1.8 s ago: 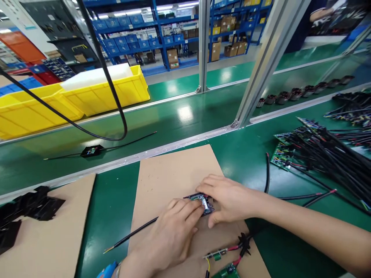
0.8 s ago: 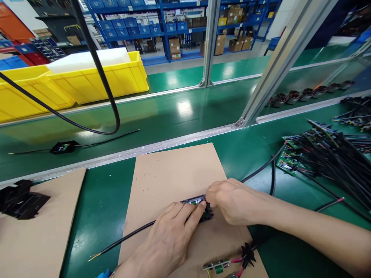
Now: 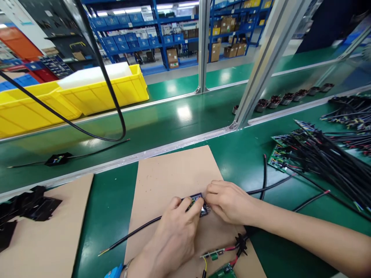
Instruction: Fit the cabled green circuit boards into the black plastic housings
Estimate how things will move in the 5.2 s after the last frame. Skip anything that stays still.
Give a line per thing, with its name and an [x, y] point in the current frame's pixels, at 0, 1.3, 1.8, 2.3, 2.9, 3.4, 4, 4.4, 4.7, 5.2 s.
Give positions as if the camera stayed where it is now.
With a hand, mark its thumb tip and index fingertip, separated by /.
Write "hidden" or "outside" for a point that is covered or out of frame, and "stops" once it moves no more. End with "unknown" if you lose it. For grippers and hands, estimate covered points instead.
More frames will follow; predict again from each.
black housing with cabled green board: [197, 205] [94, 155] stops
cabled green circuit board: [213, 254] hidden hidden hidden [211, 244] [194, 221] [202, 227] stops
black plastic housing: hidden hidden outside outside [210, 251] [210, 251] [199, 230] [200, 228] [203, 229] [205, 227]
black plastic housing: hidden hidden outside [117, 232] [191, 202] stops
black plastic housing: hidden hidden outside [137, 195] [191, 179] stops
left hand: [190, 225]/[203, 208] outside outside [114, 228]/[133, 199] [214, 255]/[211, 241] [200, 231]/[199, 226] [197, 243]/[193, 214] [201, 240]/[194, 217] [182, 239]/[191, 224] [182, 233]/[190, 226]

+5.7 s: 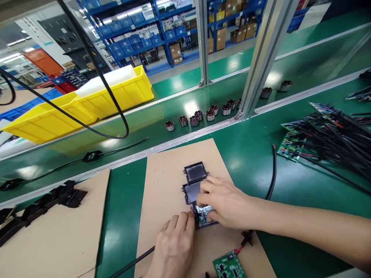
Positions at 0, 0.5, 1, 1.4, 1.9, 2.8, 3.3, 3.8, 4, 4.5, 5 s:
cabled green circuit board: [204, 215] [204, 216] [209, 211] [207, 214] [202, 214] [201, 215] [200, 215] [199, 220] [197, 221] [205, 230] [196, 231]
black plastic housing: [205, 215] [205, 217] [208, 211] [205, 213] [201, 214] [201, 216] [200, 216] [198, 222] [197, 223] [206, 234] [196, 233]
left hand: [184, 225]/[193, 213] [183, 221]/[194, 218] [213, 236]/[221, 221] [206, 230]/[214, 226] [201, 234]/[209, 224] [200, 240]/[212, 224] [200, 239]/[210, 209] [196, 235]/[194, 199] [199, 231]/[196, 201] [199, 231]/[202, 209] [199, 236]/[197, 204]
right hand: [205, 215]/[204, 208] [198, 223]/[198, 199] [220, 230]/[203, 205] [216, 236]/[195, 207] [232, 210]/[230, 220] [221, 217]/[218, 218] [221, 215]/[217, 218] [224, 213]/[218, 215] [223, 211]/[216, 213] [218, 217]/[210, 213] [223, 216]/[209, 207]

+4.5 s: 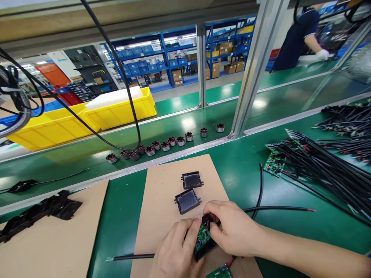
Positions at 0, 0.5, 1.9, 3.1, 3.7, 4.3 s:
cabled green circuit board: [203, 236] [196, 235] [134, 154] stops
cabled green circuit board: [220, 273] [220, 273] [222, 275] [195, 226] [194, 231] [196, 231]
black plastic housing: [204, 238] [196, 236] [134, 154] stops
black plastic housing: [187, 202] [187, 202] [195, 213] [194, 227] [195, 231] [196, 232]
left hand: [197, 243]/[200, 219] [197, 247]/[195, 213] [192, 229]/[195, 212] [191, 245]/[192, 216] [191, 246]/[190, 222] [183, 249]/[188, 224]
right hand: [215, 226]/[207, 223] [219, 224]/[206, 217] [235, 268]/[229, 262] [202, 226]/[200, 222] [199, 228]/[201, 226] [199, 231]/[202, 232]

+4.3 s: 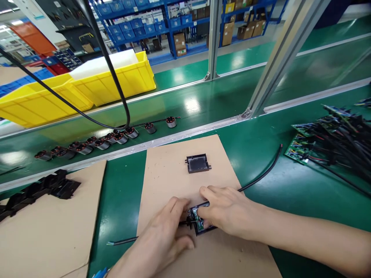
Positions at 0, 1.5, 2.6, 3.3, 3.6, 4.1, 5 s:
cabled green circuit board: [201, 218] [209, 225] [211, 212] [203, 211] [202, 211] [202, 208] [220, 222]
black plastic housing: [202, 219] [211, 226] [211, 212] [203, 211] [203, 212] [202, 210] [220, 222]
left hand: [187, 235]/[193, 210] [183, 223]/[191, 221] [206, 232]/[217, 223] [206, 230]/[215, 222] [206, 232]/[215, 223] [205, 232]/[215, 221] [198, 231]/[213, 203]
right hand: [206, 218]/[209, 220] [193, 221]/[195, 205] [224, 230]/[213, 203] [232, 213]/[233, 222] [226, 213]/[229, 225] [223, 214]/[227, 220] [228, 209]/[222, 211]

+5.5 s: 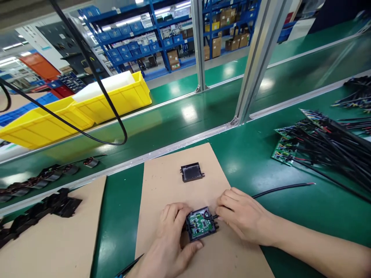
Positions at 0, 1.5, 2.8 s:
cabled green circuit board: [201, 223] [60, 169] [60, 169]
black plastic housing: [201, 224] [60, 170] [60, 170]
bunch of cabled green circuit boards: hidden [345, 112] [216, 194]
left hand: [195, 246]/[194, 214] [213, 186]/[247, 180] [262, 217]/[192, 148]
right hand: [225, 215]/[221, 218] outside/[370, 178] [248, 194]/[245, 173]

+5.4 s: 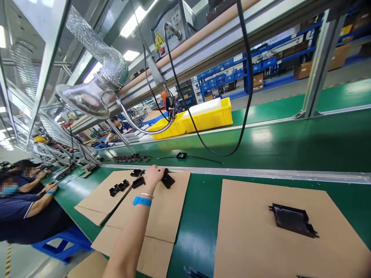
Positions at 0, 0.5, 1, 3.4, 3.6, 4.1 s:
black plastic housing: [293, 220] [293, 220] [293, 220] [285, 229] [288, 220] [288, 220]
black plastic housing: [159, 173] [195, 202] [286, 274] outside stops
black plastic housing: hidden hidden [271, 236] [296, 261] [305, 250] [303, 249]
black plastic housing: hidden hidden [265, 209] [274, 201] stops

